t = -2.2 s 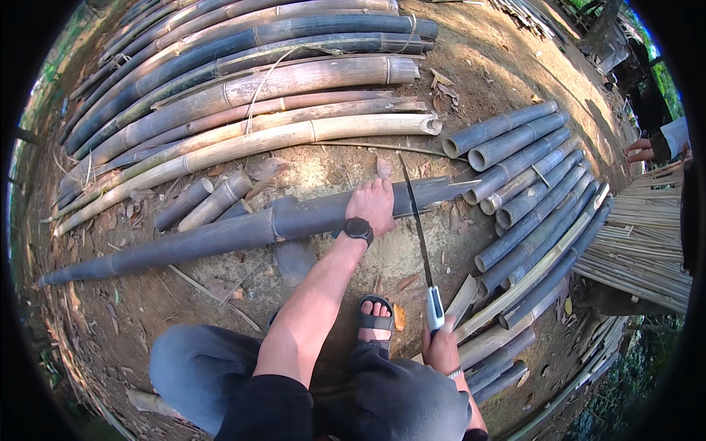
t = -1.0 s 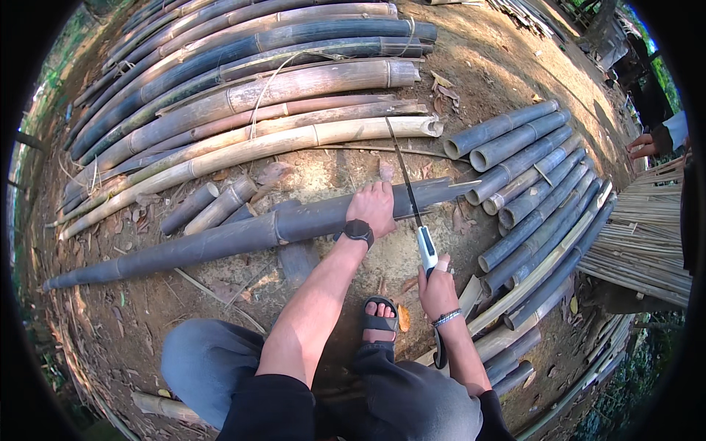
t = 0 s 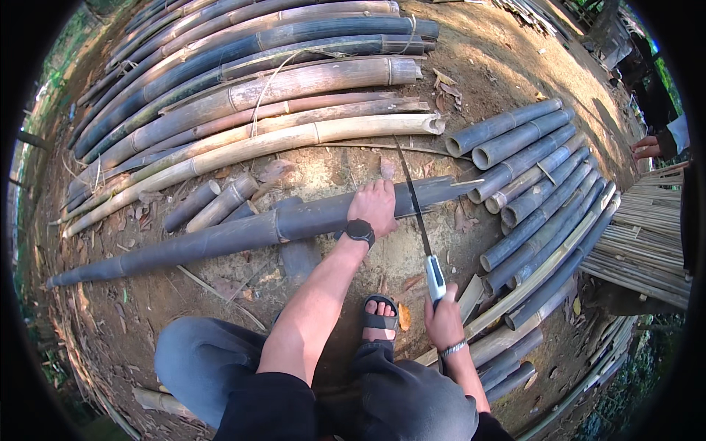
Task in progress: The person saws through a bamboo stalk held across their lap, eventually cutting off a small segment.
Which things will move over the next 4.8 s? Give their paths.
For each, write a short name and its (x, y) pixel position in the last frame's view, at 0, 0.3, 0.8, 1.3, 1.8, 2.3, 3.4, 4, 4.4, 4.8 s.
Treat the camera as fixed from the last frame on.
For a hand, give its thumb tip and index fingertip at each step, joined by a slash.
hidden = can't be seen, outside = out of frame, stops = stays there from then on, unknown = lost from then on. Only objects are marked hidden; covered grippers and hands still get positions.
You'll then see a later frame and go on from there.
hand saw with white and black handle: (427, 247) (426, 275) (415, 232) (425, 272) (421, 265) (416, 244) (421, 268) (418, 241) (413, 229) (415, 236)
right hand: (424, 304)/(441, 298) (426, 321)/(443, 315) (421, 291)/(437, 286) (423, 315)/(440, 309) (422, 317)/(440, 311) (419, 296)/(437, 289) (422, 314)/(440, 307) (420, 303)/(439, 294) (420, 293)/(437, 287) (419, 300)/(438, 292)

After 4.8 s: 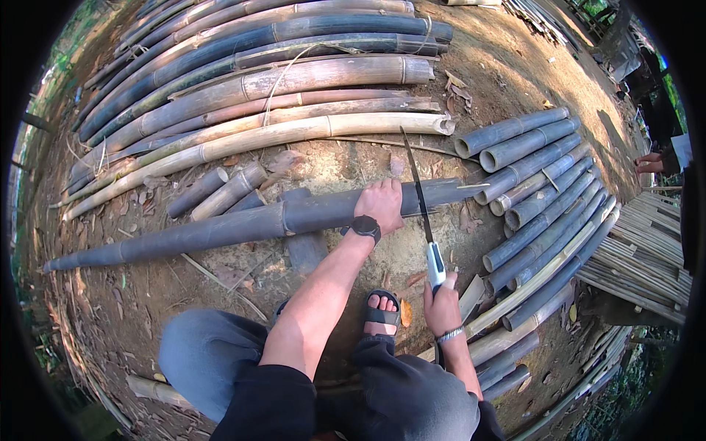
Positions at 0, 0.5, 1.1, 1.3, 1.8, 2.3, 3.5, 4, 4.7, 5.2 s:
hand saw with white and black handle: (429, 235) (437, 282) (432, 273) (428, 247) (429, 280) (425, 255) (436, 283) (427, 235) (422, 230) (430, 271)
right hand: (428, 299)/(447, 292) (431, 317)/(450, 311) (428, 319)/(445, 315) (426, 307)/(443, 303) (426, 322)/(441, 318) (421, 310)/(439, 307) (427, 321)/(445, 315) (426, 293)/(445, 287) (421, 276)/(439, 271) (426, 317)/(445, 310)

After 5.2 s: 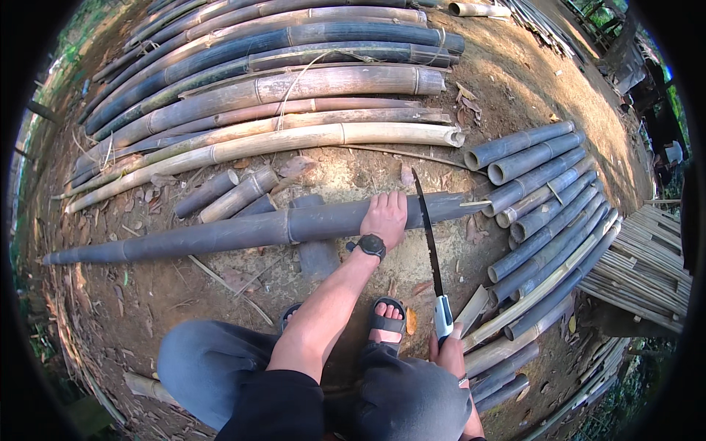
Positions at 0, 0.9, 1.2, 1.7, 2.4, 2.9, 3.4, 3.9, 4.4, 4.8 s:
hand saw with white and black handle: (437, 280) (433, 268) (430, 243) (434, 278) (433, 272) (426, 250) (426, 264) (428, 261) (421, 247) (420, 236)
right hand: (432, 324)/(450, 318) (429, 315)/(447, 308) (428, 298)/(446, 292) (428, 321)/(446, 315) (427, 311)/(445, 306) (420, 305)/(437, 301) (420, 305)/(437, 302) (417, 309)/(436, 305) (418, 294)/(435, 290) (414, 290)/(432, 288)

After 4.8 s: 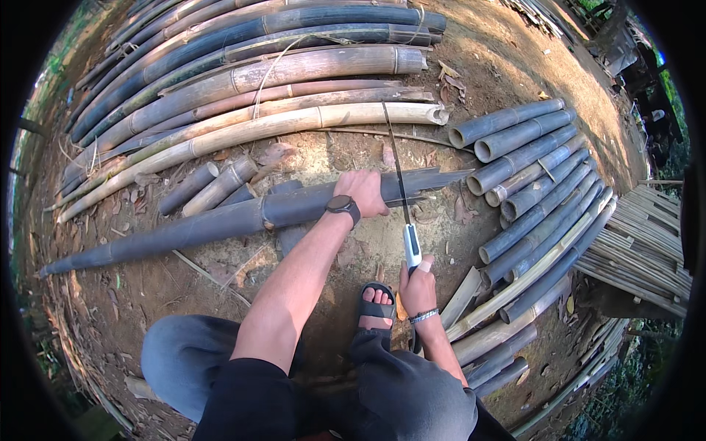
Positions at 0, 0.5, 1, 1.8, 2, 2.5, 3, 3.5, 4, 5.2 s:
hand saw with white and black handle: (407, 218) (420, 259) (411, 228) (421, 251) (417, 242) (414, 226) (422, 245) (415, 221) (422, 262) (403, 231)
right hand: (403, 275)/(422, 272) (411, 293)/(428, 290) (407, 279)/(426, 275) (408, 290)/(427, 288) (409, 291)/(427, 289) (409, 276)/(428, 270) (411, 290)/(430, 285) (410, 280)/(427, 274) (413, 299)/(432, 296) (401, 289)/(419, 286)

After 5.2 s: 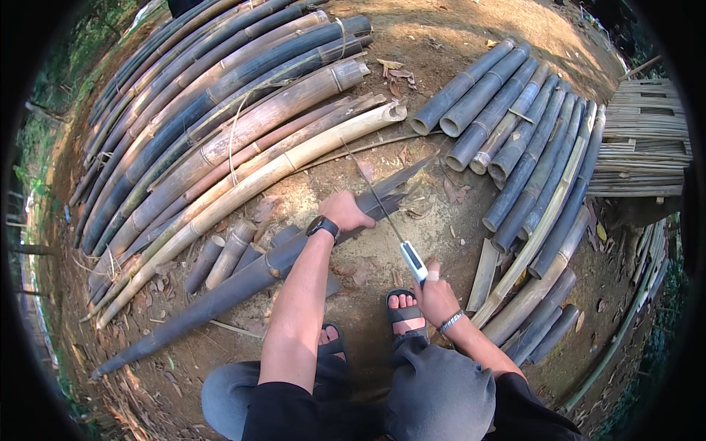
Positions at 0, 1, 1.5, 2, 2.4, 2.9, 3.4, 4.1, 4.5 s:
hand saw with white and black handle: (398, 235) (404, 250) (401, 233) (417, 255) (417, 254) (415, 265) (410, 281) (417, 271) (425, 270)
left hand: (371, 225)/(354, 212) (371, 226)/(352, 209) (372, 226)/(356, 211) (370, 226)/(352, 215) (374, 228)/(355, 213) (372, 226)/(353, 204) (365, 233)/(344, 193) (371, 234)/(354, 215) (378, 234)/(363, 219)
right hand: (416, 287)/(432, 279) (420, 293)/(437, 286) (414, 277)/(431, 269) (423, 294)/(441, 283) (430, 297)/(445, 288) (429, 315)/(447, 302) (424, 322)/(437, 308) (438, 331)/(453, 310) (434, 319)/(453, 300)

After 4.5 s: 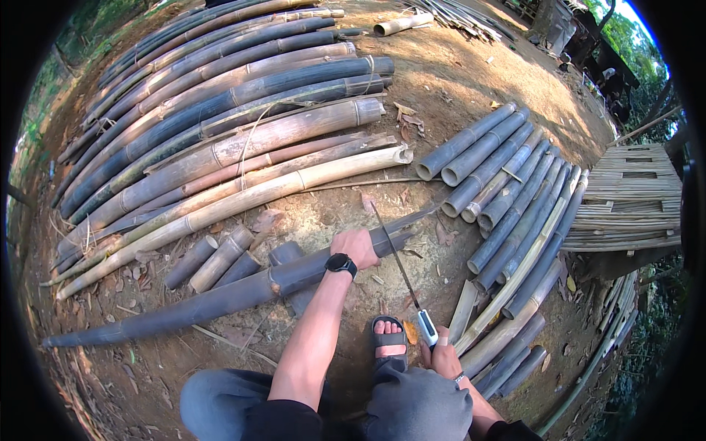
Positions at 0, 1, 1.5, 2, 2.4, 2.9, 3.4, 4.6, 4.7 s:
hand saw with white and black handle: (415, 300) (409, 282) (407, 280) (402, 269) (394, 245) (414, 288) (391, 248) (400, 268) (394, 255)
right hand: (419, 345)/(438, 329) (416, 324)/(432, 312) (414, 322)/(429, 312) (408, 307)/(422, 297) (404, 298)/(419, 288) (413, 319)/(428, 309) (404, 301)/(418, 289) (408, 310)/(423, 300) (405, 303)/(420, 293)

